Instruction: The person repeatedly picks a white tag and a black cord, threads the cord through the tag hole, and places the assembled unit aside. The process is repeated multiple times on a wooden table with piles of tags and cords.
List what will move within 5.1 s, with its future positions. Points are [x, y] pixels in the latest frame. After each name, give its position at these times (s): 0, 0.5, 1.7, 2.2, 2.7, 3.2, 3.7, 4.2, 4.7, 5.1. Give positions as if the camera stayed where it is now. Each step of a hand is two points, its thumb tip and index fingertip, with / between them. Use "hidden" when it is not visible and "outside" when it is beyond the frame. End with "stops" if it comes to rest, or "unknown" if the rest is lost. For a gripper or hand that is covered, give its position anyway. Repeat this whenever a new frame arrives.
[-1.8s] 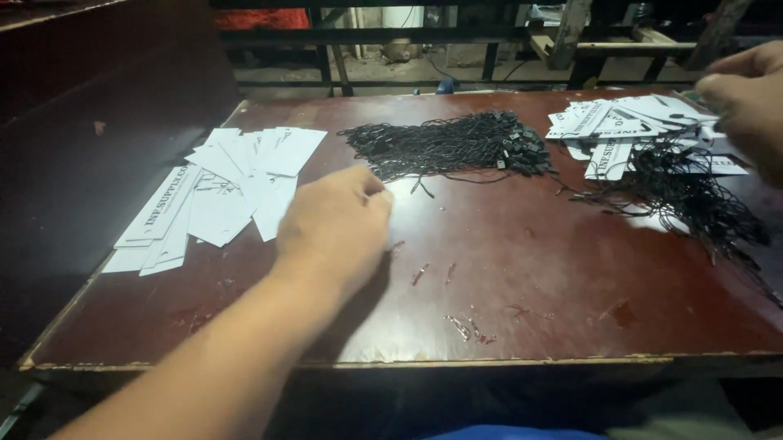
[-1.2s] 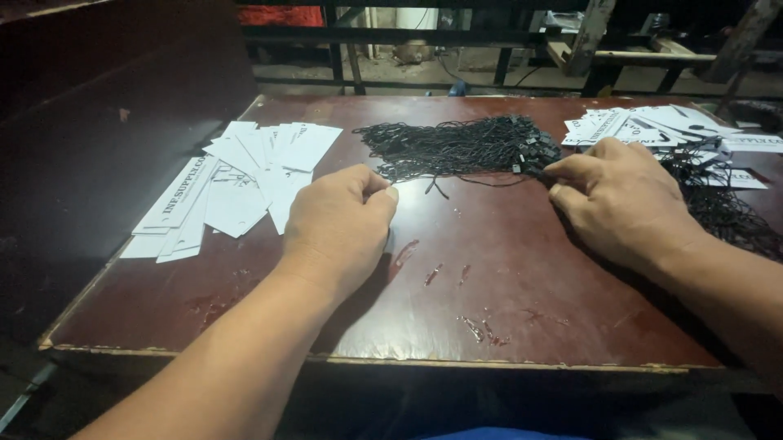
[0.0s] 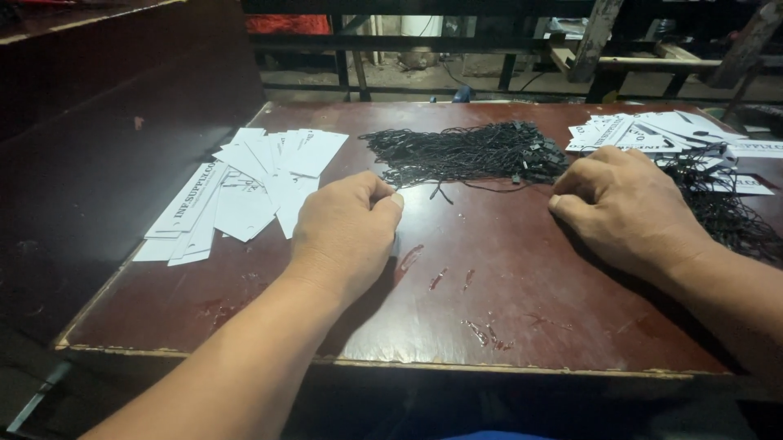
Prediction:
black cord with plastic seal: hidden hidden hidden hidden hidden [578, 203] [584, 209] [564, 196] [553, 193] [555, 194]
left hand: [388, 198]/[397, 216] [405, 207]/[404, 216] [517, 217]/[494, 199] [541, 242]/[547, 212] [544, 227]/[559, 218] [504, 208]/[523, 191] [561, 212]/[559, 219] [522, 198]/[537, 199] [509, 185]/[524, 183] [525, 181]/[518, 189]
right hand: [556, 200]/[557, 201] [559, 190]/[569, 199] [574, 183]/[573, 188] unknown

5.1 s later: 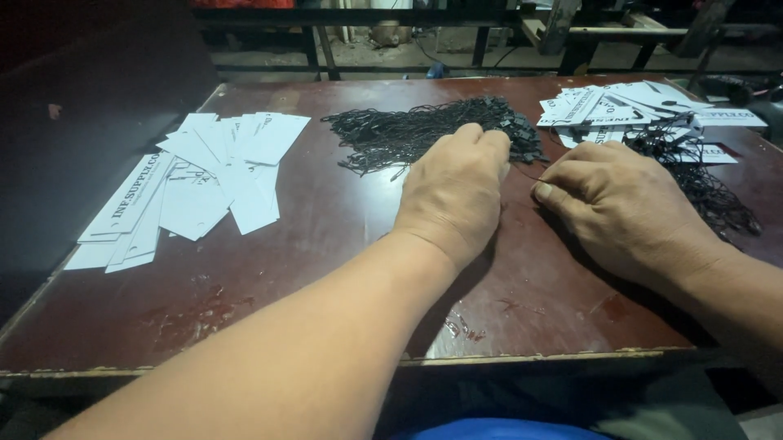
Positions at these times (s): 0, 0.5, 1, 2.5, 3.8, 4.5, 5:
white paper tag: [251, 196] [251, 196] [251, 196] [251, 196] [219, 176] [192, 174] [219, 130]
black cord with plastic seal: [526, 175] [507, 183] [500, 175] [445, 193] [456, 185] [457, 182] [463, 175]
left hand: [495, 163]/[488, 172] [470, 180]/[446, 185] [437, 168]/[430, 174] [438, 164]/[438, 151] [198, 193]/[219, 194] [173, 174]/[175, 173] [212, 153]/[215, 153]
right hand: [536, 191]/[536, 198] [536, 189]/[535, 200] [539, 188]/[538, 198] [447, 197]/[439, 199] [459, 174]/[457, 192] [461, 172]/[459, 189] [467, 162]/[465, 182]

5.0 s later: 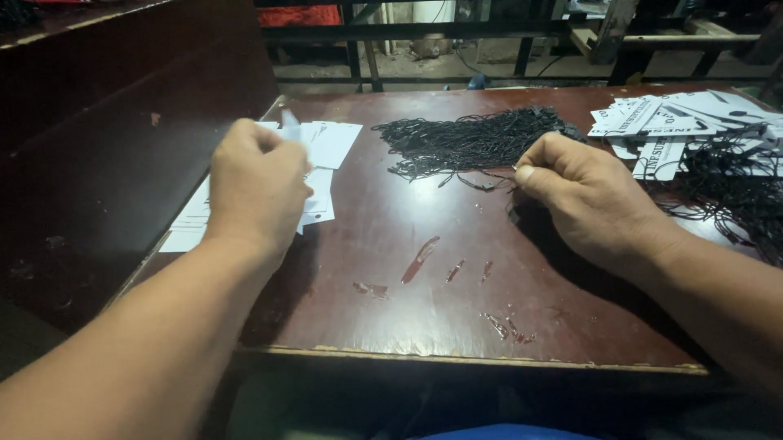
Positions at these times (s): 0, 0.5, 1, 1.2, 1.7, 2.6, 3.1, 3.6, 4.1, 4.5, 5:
white paper tag: [292, 137] [395, 154] [487, 169] [488, 169] [479, 202] [481, 197] stops
black cord with plastic seal: [515, 183] [512, 193] [509, 188] [506, 186] [499, 189] [497, 204] [496, 208] stops
left hand: [286, 158]/[288, 158] [450, 143]/[453, 148] [486, 175]/[490, 169] [485, 176]/[495, 171] [483, 173]/[500, 173] [484, 181]/[500, 177] [486, 182]/[502, 181] [474, 174]/[498, 187] [477, 176]/[498, 179] [478, 177]/[500, 183] [480, 180]/[503, 188]
right hand: [520, 171]/[517, 190] [518, 174]/[513, 190] [516, 177]/[517, 192] [511, 182]/[513, 192] [507, 190]/[513, 192] [496, 180]/[501, 193] [494, 183]/[499, 191] [493, 185]/[499, 195] [498, 183]/[503, 195] [496, 184]/[499, 189] [499, 179]/[501, 185]

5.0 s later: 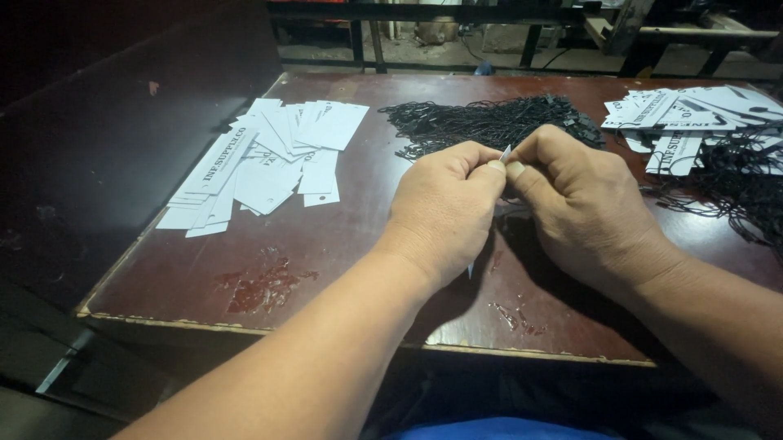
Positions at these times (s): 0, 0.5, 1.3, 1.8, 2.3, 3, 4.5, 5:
white paper tag: [497, 183] [497, 181] [477, 219] [480, 236] [554, 222] [553, 208] [539, 97] [544, 97]
left hand: [493, 168]/[516, 176] [494, 166]/[513, 174] [496, 155]/[482, 177] [484, 167]/[480, 188] [480, 168]/[477, 187] [471, 164]/[469, 186] [413, 143]/[407, 142] [503, 201]/[484, 208]
right hand: [512, 167]/[513, 174] [513, 168]/[515, 179] [498, 177]/[503, 185] [495, 188]/[507, 191] [489, 208]/[495, 176] [488, 201]/[484, 184] [516, 159]/[496, 162] [525, 157]/[515, 175]

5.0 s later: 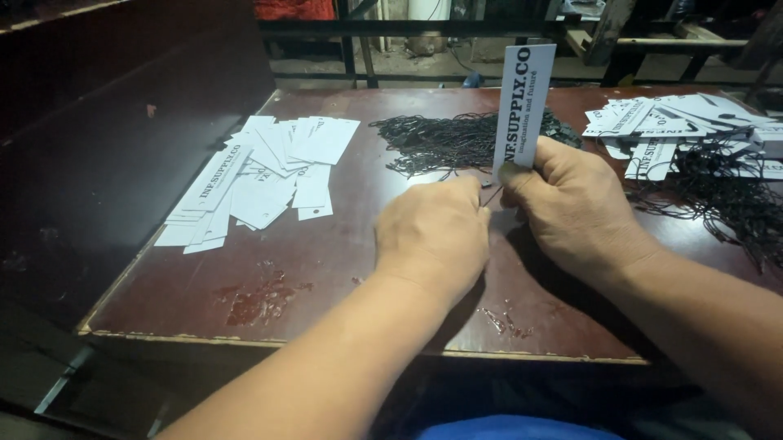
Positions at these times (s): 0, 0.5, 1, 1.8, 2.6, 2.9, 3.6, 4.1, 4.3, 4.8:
white paper tag: [522, 110] [584, 92] [614, 84] [736, 44] [698, 120] stops
black cord with plastic seal: [493, 197] [517, 182] [529, 193] [760, 125] hidden hidden hidden hidden hidden hidden
left hand: [486, 209]/[468, 216] [434, 187]/[433, 212] [429, 179]/[429, 205] [488, 221]/[472, 234] [490, 187]/[476, 169] [460, 189]/[471, 181] [484, 181]/[492, 194] [473, 181]/[485, 189] [479, 183]/[482, 189] [455, 162]/[466, 162]
right hand: [504, 167]/[495, 185] [544, 145]/[529, 156] [567, 132]/[558, 145] [733, 97]/[730, 100] [561, 187]/[557, 179] [549, 185]/[542, 174] [526, 209]/[507, 173] [518, 217]/[495, 179] [518, 215]/[503, 189] [543, 188]/[540, 173]

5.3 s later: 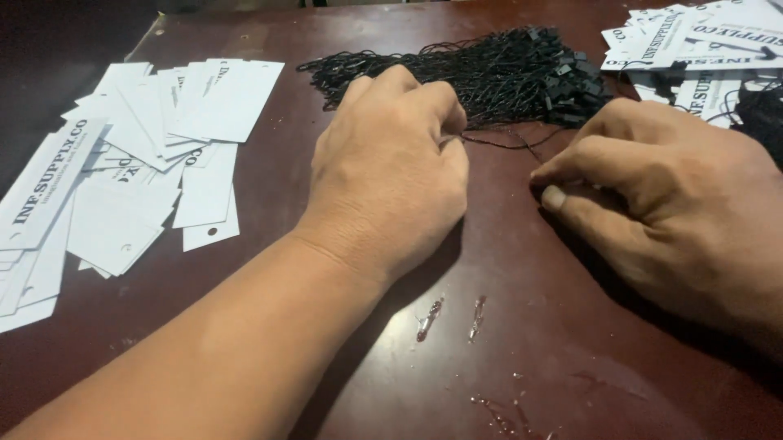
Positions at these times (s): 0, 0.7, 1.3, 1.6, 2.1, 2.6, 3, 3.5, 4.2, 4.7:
black cord with plastic seal: [514, 148] [522, 156] [537, 163] [564, 168] [606, 169] [579, 158] [575, 156] [584, 153] [577, 163] [587, 141]
left hand: [443, 140]/[457, 141] [463, 151]/[464, 136] [499, 171]/[496, 141] [533, 195]/[518, 169] [585, 154]/[570, 172] [563, 140]/[557, 157] [551, 157]/[553, 178] [572, 149]/[549, 156] [570, 136]/[549, 147] [556, 134]/[537, 139]
right hand: [543, 191]/[533, 178] [562, 166]/[584, 178] [589, 176]/[604, 167] [598, 181]/[600, 158] [606, 143]/[639, 123] [587, 154]/[579, 130] [588, 149]/[583, 144] [602, 141]/[613, 158] [600, 163]/[599, 170] [628, 139]/[633, 149]

